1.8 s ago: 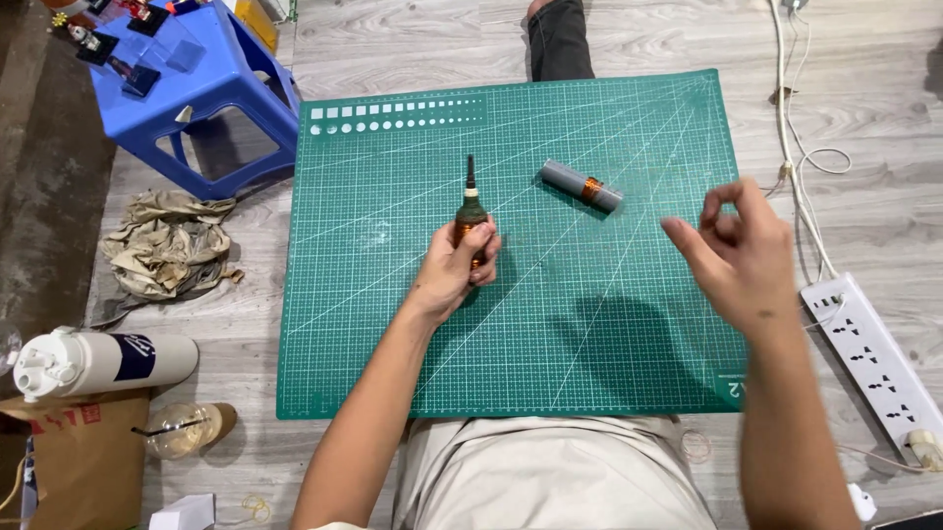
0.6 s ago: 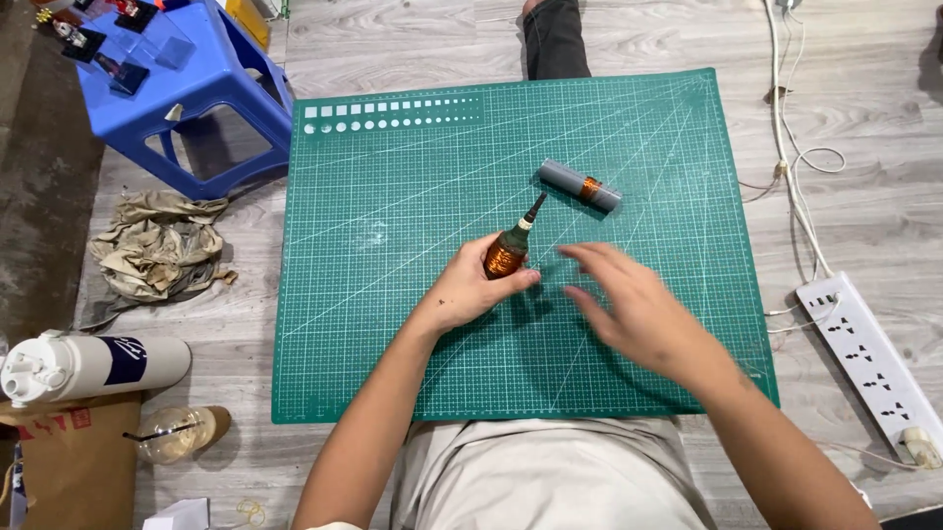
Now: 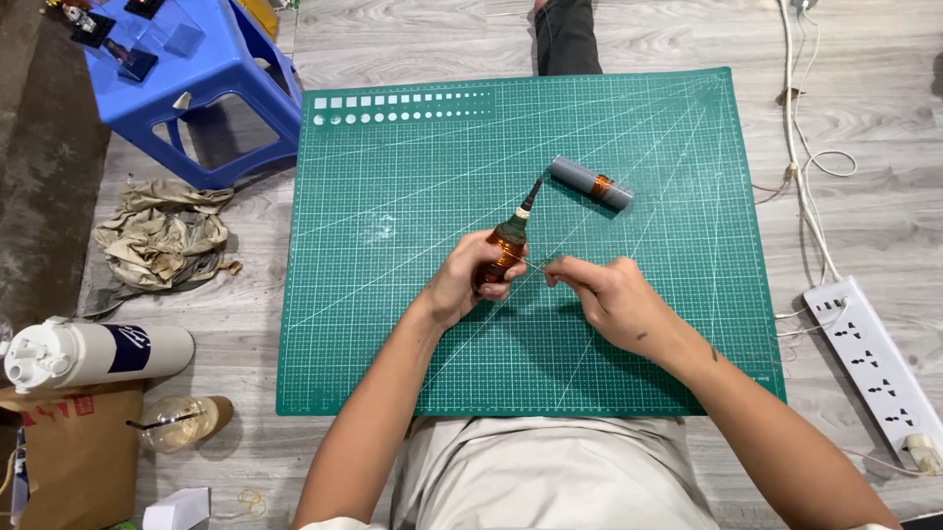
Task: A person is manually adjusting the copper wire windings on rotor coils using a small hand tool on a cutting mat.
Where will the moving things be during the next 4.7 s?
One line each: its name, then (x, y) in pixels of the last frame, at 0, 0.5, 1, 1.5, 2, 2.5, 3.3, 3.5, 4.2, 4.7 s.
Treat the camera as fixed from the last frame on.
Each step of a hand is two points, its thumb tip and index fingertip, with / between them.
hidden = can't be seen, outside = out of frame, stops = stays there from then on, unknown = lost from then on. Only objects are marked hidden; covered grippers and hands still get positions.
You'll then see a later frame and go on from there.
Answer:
left hand: (504, 246)/(526, 247) (516, 239)/(521, 228) (521, 245)/(518, 222) (530, 258)/(527, 245) (531, 258)/(531, 251) (531, 259)/(528, 252) (533, 263)/(530, 257) (528, 250)/(528, 245) (528, 267)/(523, 256) (530, 258)/(518, 230)
right hand: (566, 269)/(544, 279) (593, 262)/(582, 264) (543, 246)/(534, 240) (548, 242)/(543, 240) (540, 254)/(541, 252) (541, 260)/(538, 257) (558, 238)/(548, 232) (551, 274)/(543, 274) (571, 243)/(569, 249) (577, 237)/(574, 240)

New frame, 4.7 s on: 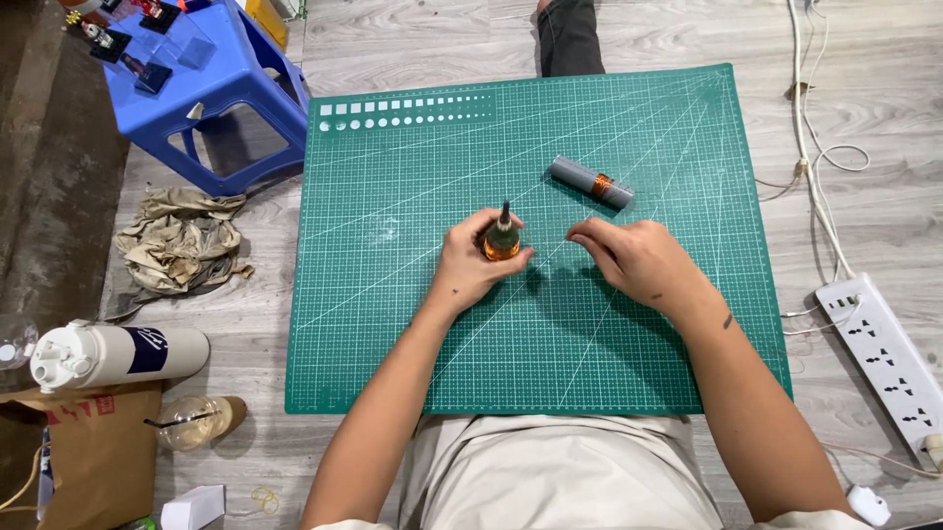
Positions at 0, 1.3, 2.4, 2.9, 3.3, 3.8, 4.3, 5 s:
green-handled tool wound with copper wire: (501, 240) (504, 238) (550, 255) (557, 288) (562, 304) (540, 262) (546, 281) (546, 337)
left hand: (534, 256)/(522, 228) (537, 273)/(531, 235) (539, 288)/(553, 244) (550, 319)/(542, 275) (546, 337)/(546, 286) (528, 293)/(519, 250) (533, 306)/(527, 271) (529, 365)/(535, 313)
right hand: (580, 234)/(577, 237) (579, 231)/(576, 232) (620, 267)/(587, 269) (585, 264)/(564, 259) (572, 277)/(548, 279) (573, 300)/(549, 298) (574, 296)/(554, 287) (566, 261)/(584, 273)

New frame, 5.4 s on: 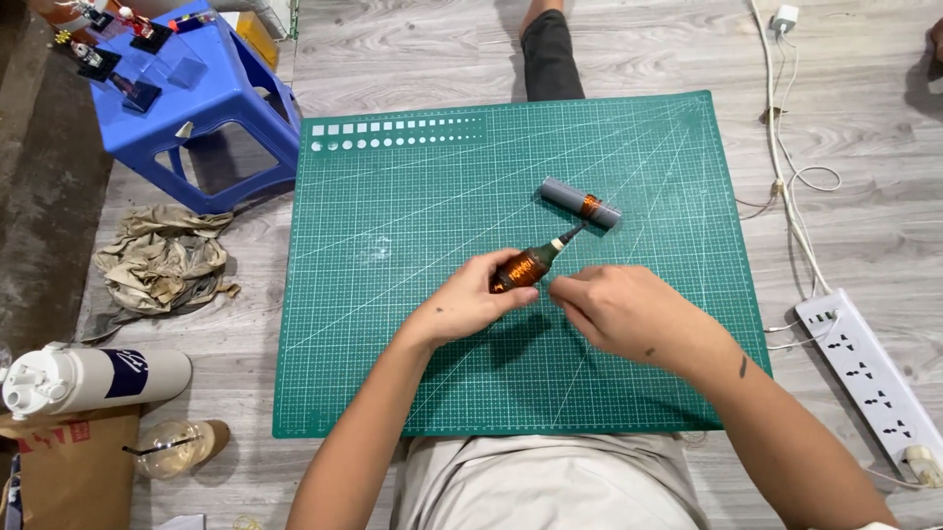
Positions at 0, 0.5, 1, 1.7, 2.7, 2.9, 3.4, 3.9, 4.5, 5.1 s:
green-handled tool wound with copper wire: (529, 265) (514, 242) (492, 230) (481, 229) (472, 243) (433, 240) (372, 234) (398, 239) (498, 242) (490, 253)
left hand: (531, 290)/(531, 269) (520, 245)/(535, 249) (495, 227)/(517, 225) (491, 233)/(505, 233) (479, 243)/(496, 245) (438, 235)/(455, 235) (378, 229)/(394, 223) (407, 236)/(419, 235) (512, 251)/(518, 234) (519, 269)/(511, 243)
right hand: (569, 298)/(575, 307) (585, 304)/(581, 209) (590, 295)/(570, 258) (600, 267)/(588, 263) (607, 245)/(594, 239) (668, 230)/(654, 216) (749, 260)/(738, 245) (699, 300)/(690, 289) (547, 285)/(537, 251) (533, 271)/(538, 265)

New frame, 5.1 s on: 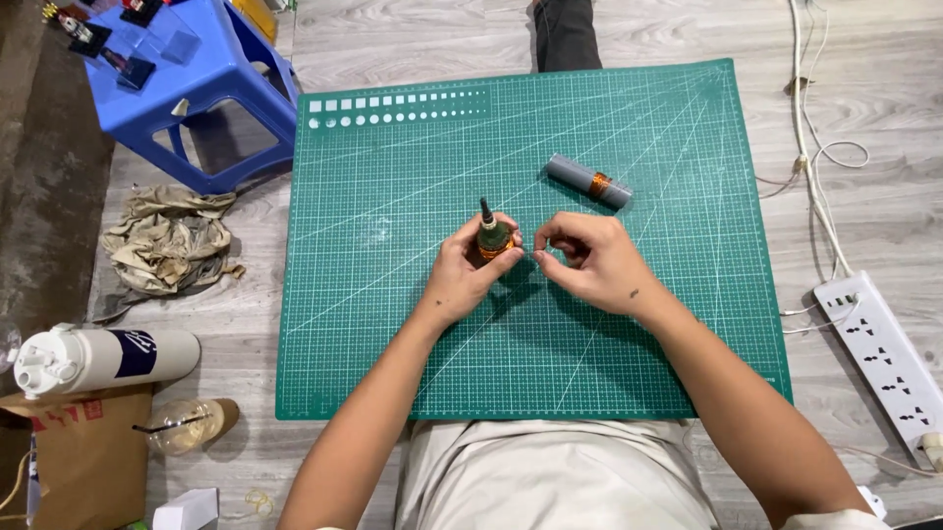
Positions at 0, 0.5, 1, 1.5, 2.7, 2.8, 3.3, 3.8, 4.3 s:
left hand: (523, 255)/(515, 228) (533, 267)/(534, 250) (534, 265)/(536, 255) (534, 259)/(534, 252) (536, 259)/(535, 250) (536, 259)/(532, 250) (533, 256)/(532, 247) (533, 257)/(532, 245) (526, 263)/(517, 216)
right hand: (537, 257)/(543, 251) (548, 251)/(549, 250) (554, 259)/(551, 252) (553, 242)/(553, 244) (548, 256)/(548, 240) (546, 254)/(546, 241) (566, 266)/(548, 237) (557, 249)/(548, 245) (567, 231)/(552, 229)

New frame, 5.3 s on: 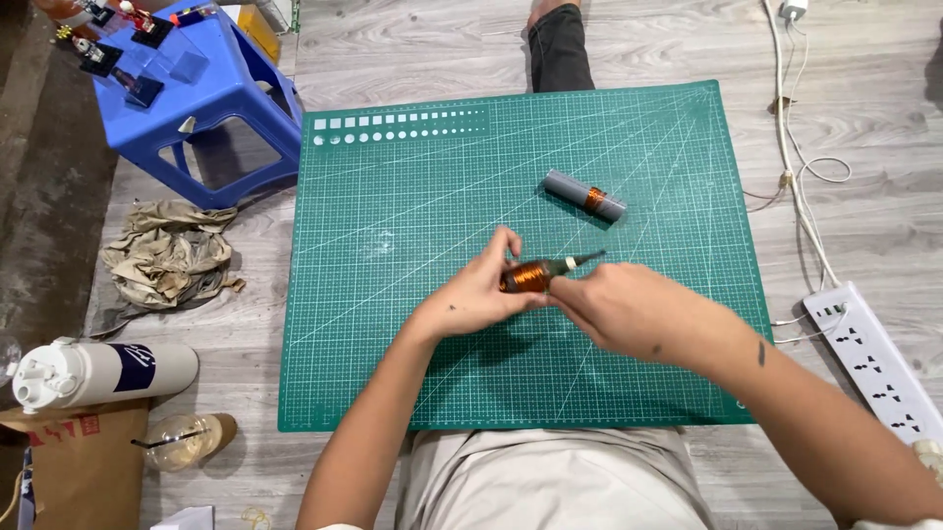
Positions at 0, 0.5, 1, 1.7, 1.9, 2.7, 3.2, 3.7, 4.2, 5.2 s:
green-handled tool wound with copper wire: (535, 274) (542, 312) (548, 295) (524, 241) (524, 242) (527, 247) (526, 241) (526, 245) (519, 241) (550, 302)
left hand: (538, 299)/(521, 255) (545, 342)/(532, 277) (552, 318)/(551, 294) (539, 243)/(546, 238) (544, 250)/(545, 237) (531, 234)/(553, 235) (539, 240)/(549, 239) (532, 238)/(548, 238) (528, 235)/(543, 233) (580, 332)/(556, 286)
right hand: (565, 300)/(566, 308) (568, 294)/(572, 303) (573, 319)/(593, 337) (601, 263)/(581, 240) (589, 268)/(580, 255) (582, 256)/(572, 258) (579, 264)/(576, 279) (572, 267)/(559, 266) (583, 259)/(605, 301) (548, 293)/(584, 317)

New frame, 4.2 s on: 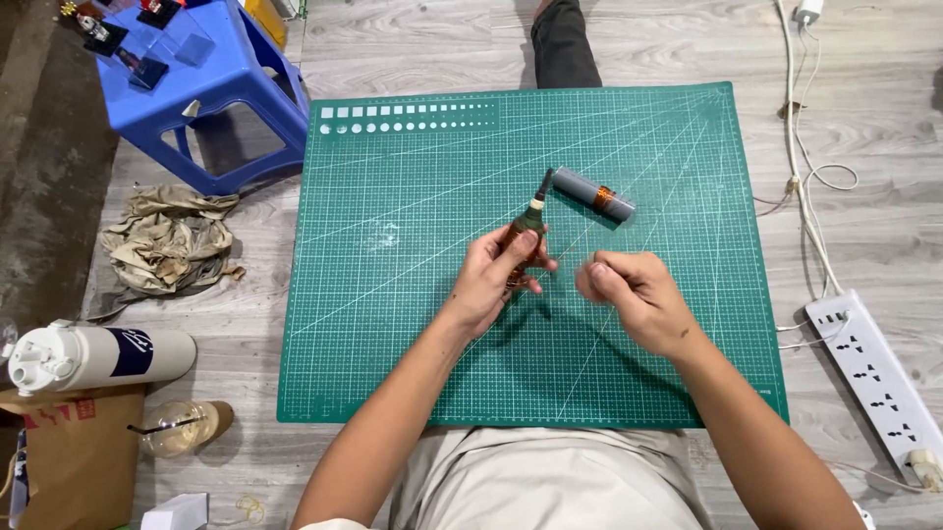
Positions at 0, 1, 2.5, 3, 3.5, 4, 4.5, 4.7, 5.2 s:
green-handled tool wound with copper wire: (523, 238) (552, 301) (560, 331) (547, 280) (561, 342) (547, 284) (553, 319) (548, 270) (566, 345)
left hand: (533, 232)/(547, 232) (582, 331)/(559, 284) (537, 323)/(555, 284) (540, 275)/(536, 247) (539, 334)/(556, 296) (533, 281)/(539, 248) (543, 317)/(551, 290) (537, 269)/(535, 244) (550, 339)/(560, 304)
right hand: (589, 258)/(609, 301) (552, 292)/(589, 316) (560, 315)/(596, 345) (558, 318)/(565, 351) (574, 282)/(596, 309) (566, 313)/(587, 352) (569, 299)/(588, 305) (566, 311)/(579, 334) (585, 301)/(600, 313)

